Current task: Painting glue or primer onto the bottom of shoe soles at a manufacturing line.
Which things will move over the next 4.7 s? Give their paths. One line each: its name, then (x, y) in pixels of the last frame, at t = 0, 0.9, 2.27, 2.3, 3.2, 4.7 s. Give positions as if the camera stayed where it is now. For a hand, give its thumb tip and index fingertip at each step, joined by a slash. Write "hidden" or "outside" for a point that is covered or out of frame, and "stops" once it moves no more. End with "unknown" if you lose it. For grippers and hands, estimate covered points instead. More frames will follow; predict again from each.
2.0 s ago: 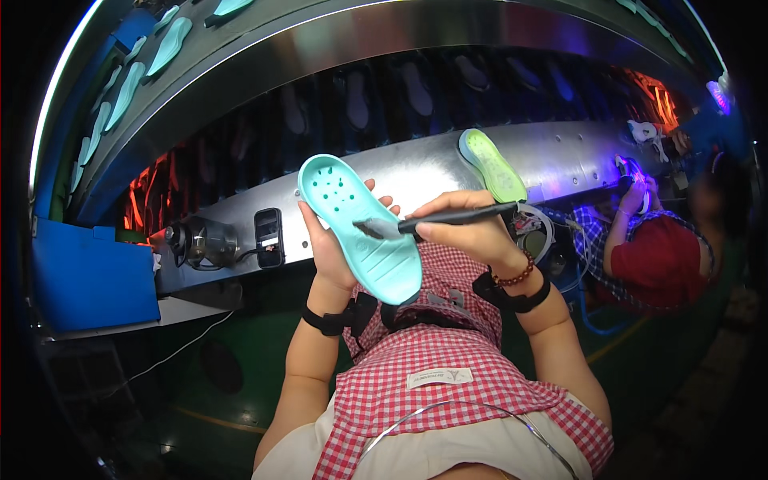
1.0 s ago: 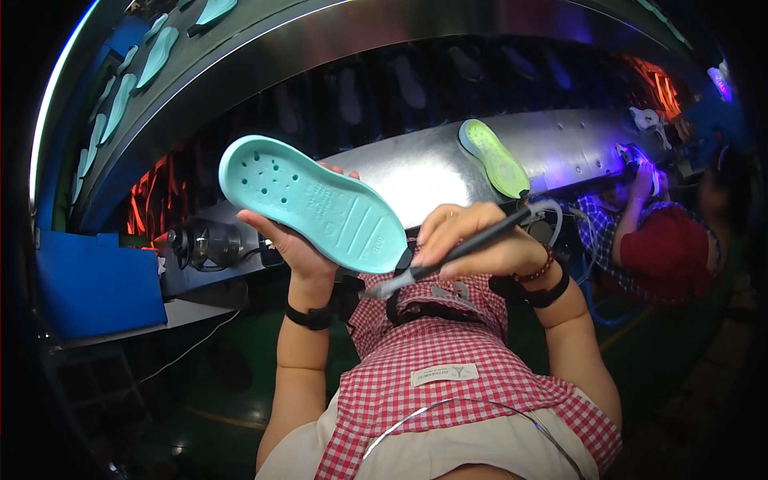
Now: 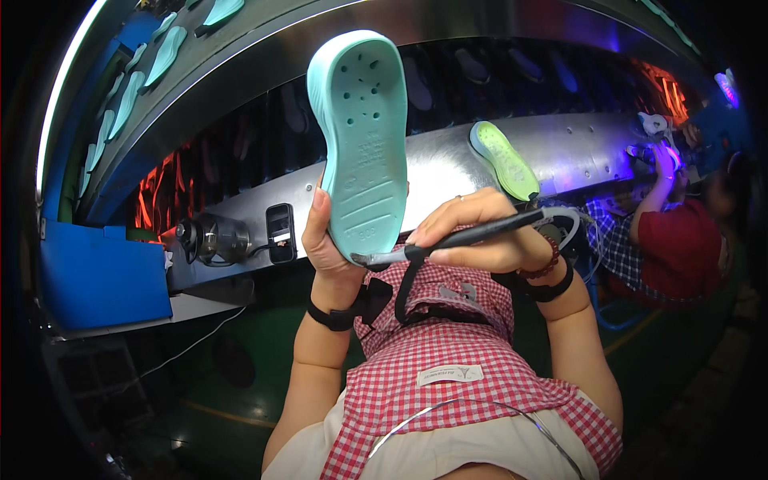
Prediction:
turquoise shoe sole: (362, 150) (428, 225) (402, 149) (395, 130) outside outside
turquoise shoe sole: hidden hidden hidden hidden outside (376, 202)
black-handled glue brush with tube: (450, 240) (492, 256) (525, 196) (536, 189) (519, 194) (458, 239)
left hand: (307, 189)/(356, 150) (398, 204)/(417, 205) (345, 150)/(391, 142) (338, 135)/(391, 126) outside (322, 190)/(371, 170)
right hand: (439, 260)/(424, 243) (485, 271)/(464, 268) (536, 200)/(523, 188) (555, 192)/(544, 180) (528, 195)/(521, 184) (444, 256)/(431, 240)

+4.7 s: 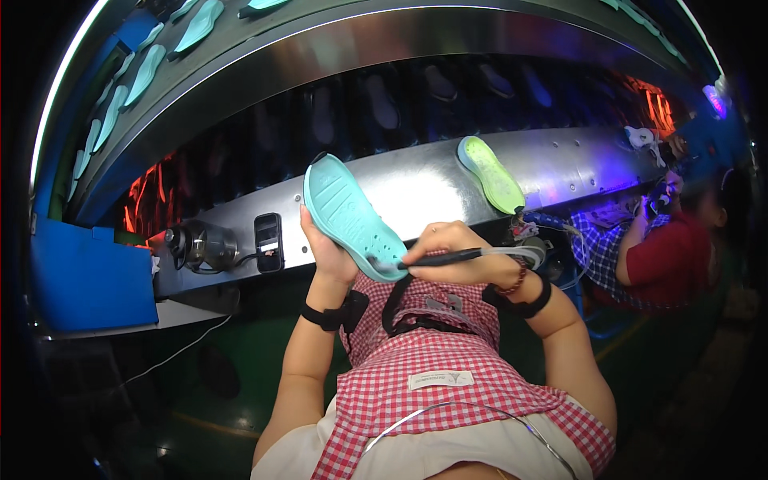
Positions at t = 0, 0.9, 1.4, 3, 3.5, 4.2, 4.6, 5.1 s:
turquoise shoe sole: (353, 220) (332, 207) (329, 199) (355, 229) (350, 232) (330, 218) (363, 176) (367, 160)
black-handled glue brush with tube: (432, 259) (442, 246) (444, 234) (480, 268) (443, 288) (455, 262) (436, 249) (447, 242)
left hand: (299, 208)/(348, 187) (264, 220)/(323, 169) (260, 207)/(318, 156) (300, 227)/(343, 199) (286, 219)/(342, 189) (244, 218)/(316, 167) (308, 214)/(358, 173) (307, 201)/(363, 165)
right hand: (418, 276)/(405, 260) (430, 258)/(421, 243) (440, 241)/(429, 227) (471, 281)/(461, 261) (430, 290)/(421, 279) (444, 273)/(430, 259) (429, 252)/(419, 238) (434, 253)/(422, 238)

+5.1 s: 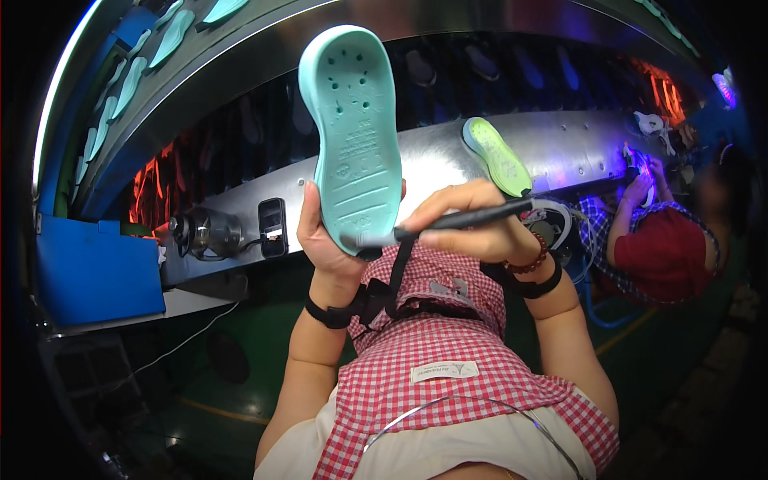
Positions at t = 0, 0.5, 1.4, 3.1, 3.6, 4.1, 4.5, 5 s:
turquoise shoe sole: (355, 142) (409, 165) (411, 194) outside stops
turquoise shoe sole: hidden hidden hidden outside outside (411, 191) (412, 215) (373, 204)
black-handled glue brush with tube: (438, 224) (448, 236) (457, 212) (506, 201) (526, 185) (527, 186) (449, 177) (446, 240)
left hand: (299, 185)/(354, 147) (347, 167)/(391, 161) (377, 189)/(406, 186) outside outside (373, 153)/(436, 167) (361, 189)/(424, 182) (321, 189)/(371, 171)
right hand: (426, 236)/(413, 220) (442, 253)/(426, 238) (453, 218)/(440, 209) (513, 202)/(505, 193) (523, 190)/(523, 175) (530, 195)/(528, 175) (444, 178)/(438, 168) (436, 254)/(427, 239)

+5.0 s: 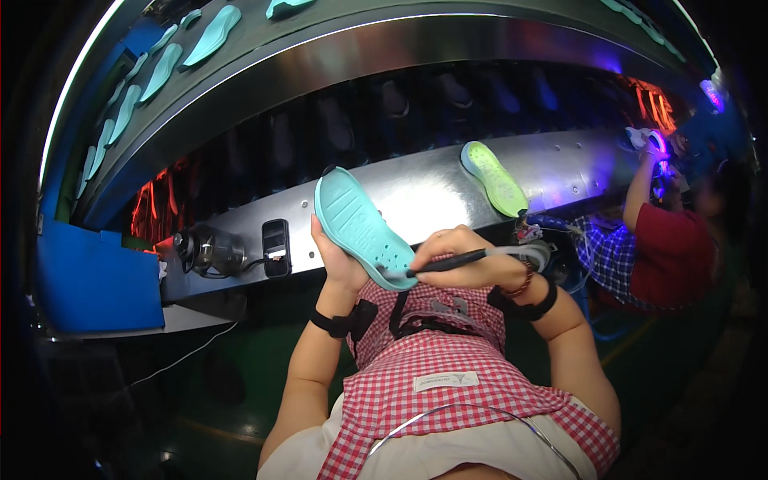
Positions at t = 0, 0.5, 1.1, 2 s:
turquoise shoe sole: (362, 230) (386, 232) (330, 214) (410, 191)
black-handled glue brush with tube: (434, 265) (440, 222) (453, 235) (449, 259)
left hand: (312, 216)/(360, 198) (325, 211)/(380, 187) (266, 225)/(317, 173) (361, 204)/(396, 192)
right hand: (425, 278)/(416, 265) (424, 236)/(414, 222) (444, 254)/(437, 237) (439, 279)/(424, 265)

